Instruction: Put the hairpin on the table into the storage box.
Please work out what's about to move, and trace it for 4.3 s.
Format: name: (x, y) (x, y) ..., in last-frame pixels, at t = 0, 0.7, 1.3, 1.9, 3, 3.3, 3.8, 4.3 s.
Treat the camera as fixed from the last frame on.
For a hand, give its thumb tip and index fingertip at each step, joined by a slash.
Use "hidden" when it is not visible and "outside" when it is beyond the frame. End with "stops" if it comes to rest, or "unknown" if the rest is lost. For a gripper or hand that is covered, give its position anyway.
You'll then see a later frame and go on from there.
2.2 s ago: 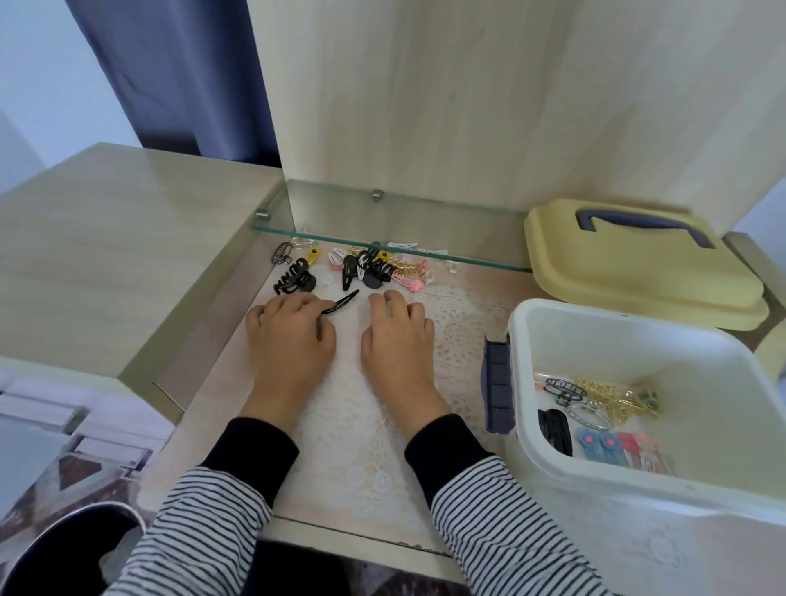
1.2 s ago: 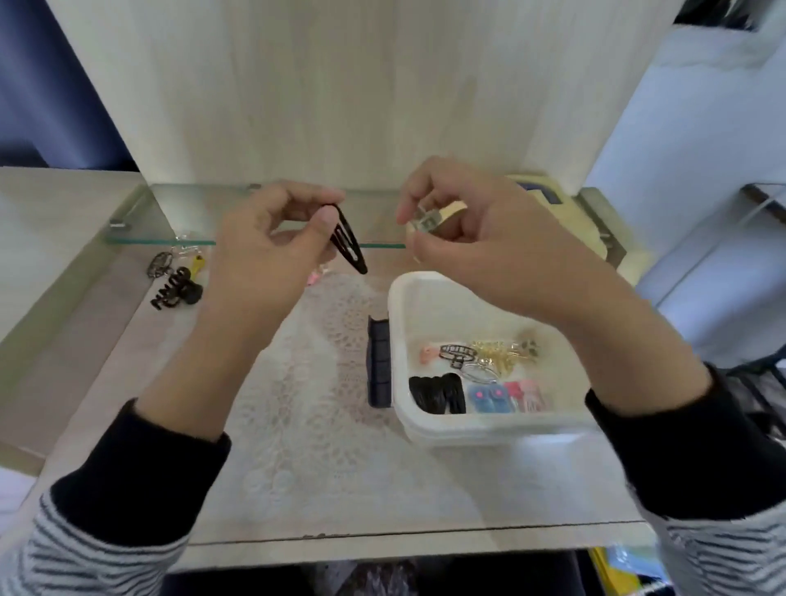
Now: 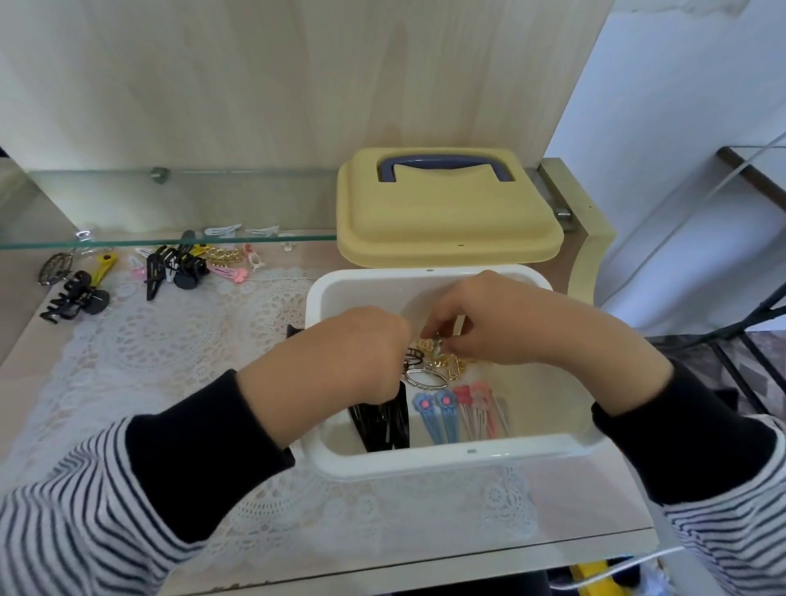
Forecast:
black snap hair clip: (396, 387) (392, 413) (392, 413) (392, 413) hidden hidden hidden hidden
small pale green claw clip: (436, 343) (406, 363) (379, 380) stops
black claw clip: (75, 297) (75, 297) (75, 297) (75, 297) (75, 297) (76, 303) (92, 330) (72, 311)
pink flower snap clip: (230, 273) (230, 273) (230, 273) (230, 273) (230, 273) (226, 275) (209, 289) hidden
left hand: (382, 369)/(390, 373) (331, 277)/(344, 267) (323, 276)/(339, 276) (256, 267)/(281, 258) (94, 340)/(45, 296) (91, 340)/(63, 309) (120, 335)/(69, 329) (83, 311)/(63, 291)
right hand: (440, 339)/(419, 335) (414, 339)/(393, 344) (381, 337)/(375, 335) (331, 285)/(330, 274) (206, 324)/(221, 267) (207, 324)/(229, 282) (213, 320)/(218, 290) (204, 352)/(193, 331)

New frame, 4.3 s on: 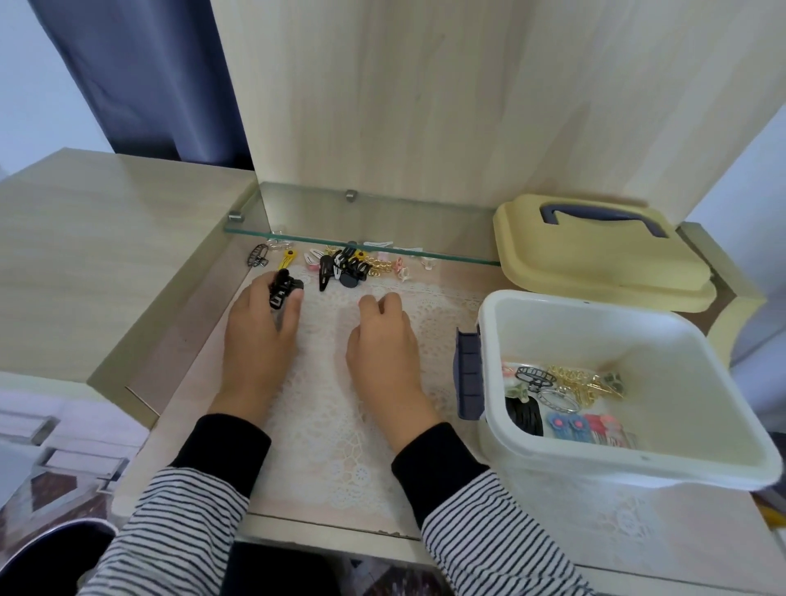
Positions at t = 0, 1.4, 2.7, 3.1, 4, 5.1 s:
black claw clip: (284, 288) (567, 324) (545, 374) (523, 370) stops
pink flower snap clip: hidden (609, 413) (602, 435) stops
black looped claw clip: (351, 267) (351, 267) (351, 267) (351, 267) (351, 267) (367, 284)
black snap hair clip: (325, 272) (325, 272) (325, 272) (325, 272) (325, 272) (324, 305)
left hand: (296, 289)/(280, 272) (586, 339)/(584, 310) (553, 333)/(576, 322) (539, 294)/(557, 258) (326, 313)/(316, 286) (324, 311)/(328, 281)
right hand: (369, 339)/(364, 320) (607, 396)/(593, 401) (603, 389)/(576, 390) (609, 316)/(588, 312) (361, 321)/(379, 281) (362, 290)/(372, 278)

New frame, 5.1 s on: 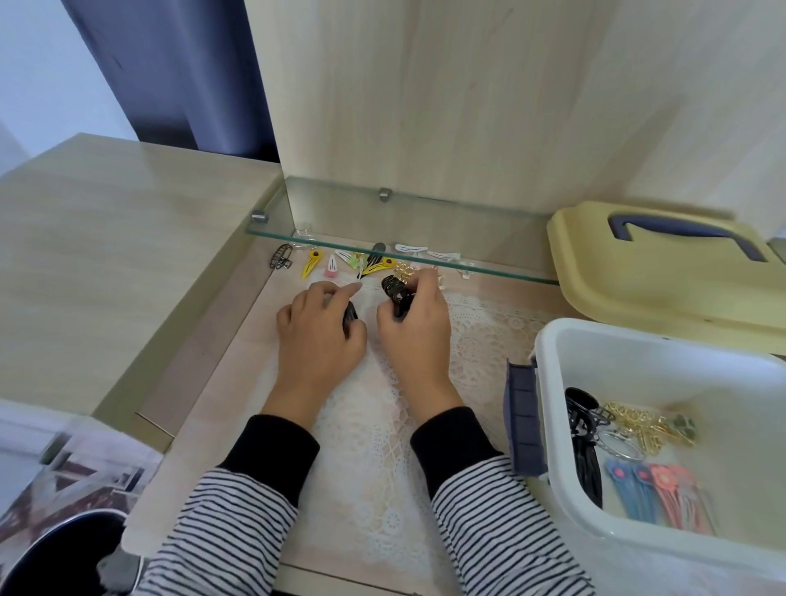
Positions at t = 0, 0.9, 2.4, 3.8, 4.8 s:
black snap hair clip: hidden (350, 302) hidden (646, 490) hidden
black looped claw clip: (398, 295) (391, 302) (643, 413) (617, 412) (617, 412)
black snap hair clip: (350, 316) (344, 341) stops
left hand: (350, 323)/(354, 289) (331, 287)/(335, 282) (610, 429)/(611, 436) (569, 317)/(569, 302) (361, 341)/(345, 317)
right hand: (393, 302)/(405, 289) (388, 312)/(400, 287) (660, 408)/(643, 402) (673, 329)/(650, 296) (402, 323)/(439, 278)

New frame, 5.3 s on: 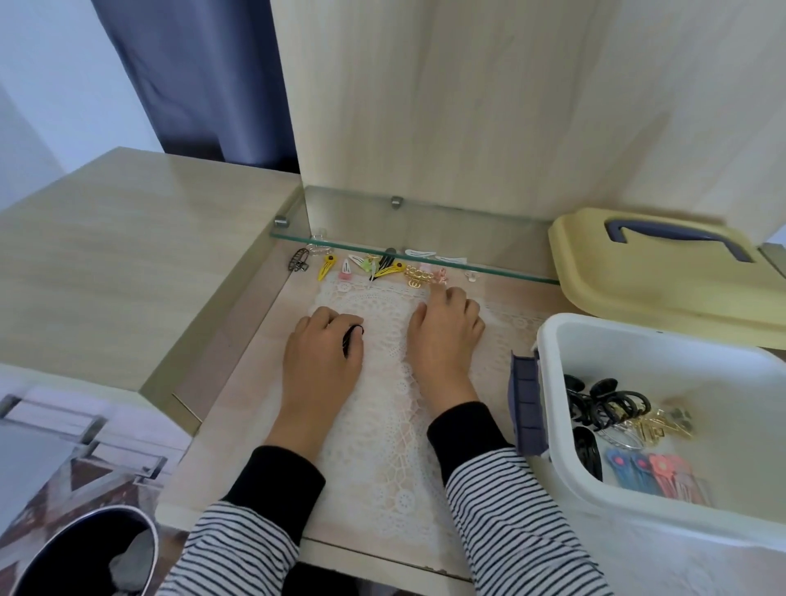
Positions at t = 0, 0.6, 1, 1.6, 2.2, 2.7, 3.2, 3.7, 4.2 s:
black snap hair clip: (350, 339) (356, 341) (352, 337) (600, 345) hidden hidden (606, 460) stops
small pale pink claw clip: hidden hidden hidden (689, 327) (682, 416) (681, 404) (675, 403) (669, 415) (669, 415)
left hand: (354, 332)/(356, 325) (361, 332)/(353, 337) (344, 319)/(348, 329) (606, 288)/(610, 293) (600, 408)/(604, 428) (575, 410)/(581, 427) (633, 344)/(644, 339) (631, 343)/(639, 340) (606, 306)/(624, 297)
right hand: (427, 307)/(436, 285) (438, 336)/(425, 298) (417, 345)/(413, 313) (674, 342)/(663, 333) (702, 411)/(659, 405) (702, 396)/(656, 383) (695, 393)/(652, 380) (679, 400)/(663, 381) (708, 326)/(692, 296)

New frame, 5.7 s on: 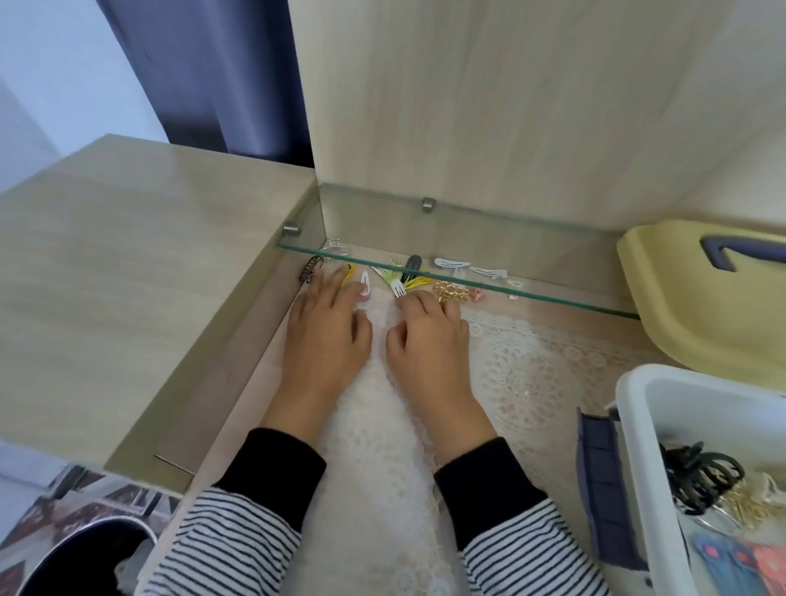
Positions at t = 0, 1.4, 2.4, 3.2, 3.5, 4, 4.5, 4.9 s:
white snap clip with pink bow: (365, 286) (386, 307) (771, 556) (717, 573) (702, 560) stops
white snap clip with green bow: (395, 285) (418, 336) outside (775, 595) (745, 585) stops
left hand: (356, 318)/(361, 294) (377, 294)/(390, 295) outside (742, 557)/(740, 544) outside (624, 374)/(634, 357) (387, 388)/(375, 347) (393, 333)/(382, 296)
right hand: (403, 325)/(400, 302) (427, 331)/(412, 301) outside outside/(751, 552) outside (737, 418)/(706, 388) (430, 403)/(438, 353) (436, 341)/(452, 290)

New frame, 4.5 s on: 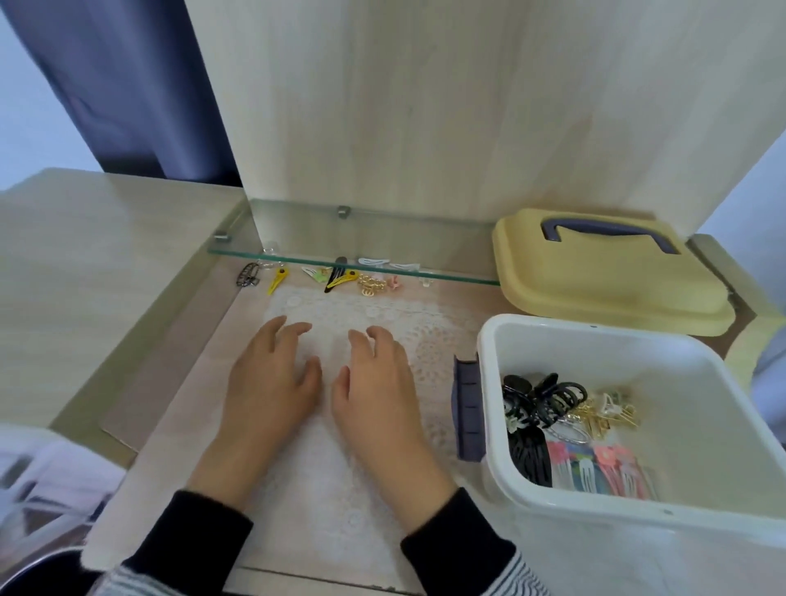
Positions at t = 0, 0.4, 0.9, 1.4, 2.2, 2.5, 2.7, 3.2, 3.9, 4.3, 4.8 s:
yellow sunflower hair clip: (344, 279) (344, 279) (344, 279) (342, 295) (344, 290) (390, 308) (428, 322) (571, 375) (588, 444) (620, 474) (620, 472)
gold claw clip: (372, 285) (372, 285) (359, 298) (361, 308) (348, 307) (351, 309) (396, 300) (621, 362) (617, 394) (621, 388) (612, 393)
long black hair clip: (335, 273) (335, 273) (335, 273) (328, 302) hidden hidden hidden (331, 298) stops
left hand: (312, 364)/(303, 333) (320, 321)/(311, 292) (329, 300)/(326, 295) (333, 303)/(342, 285) (347, 306)/(354, 289) (367, 327)/(381, 314) (399, 316)/(393, 292) (589, 380)/(599, 357) (601, 456)/(608, 431) (633, 485)/(628, 451) (605, 451)/(597, 430)
right hand: (344, 368)/(351, 328) (357, 324)/(368, 281) (359, 311)/(366, 294) (353, 310)/(367, 302) (344, 314)/(349, 285) (347, 320)/(349, 293) (372, 309)/(376, 289) (612, 384)/(606, 364) (627, 399)/(608, 385) (636, 385)/(605, 378) (625, 382)/(591, 375)

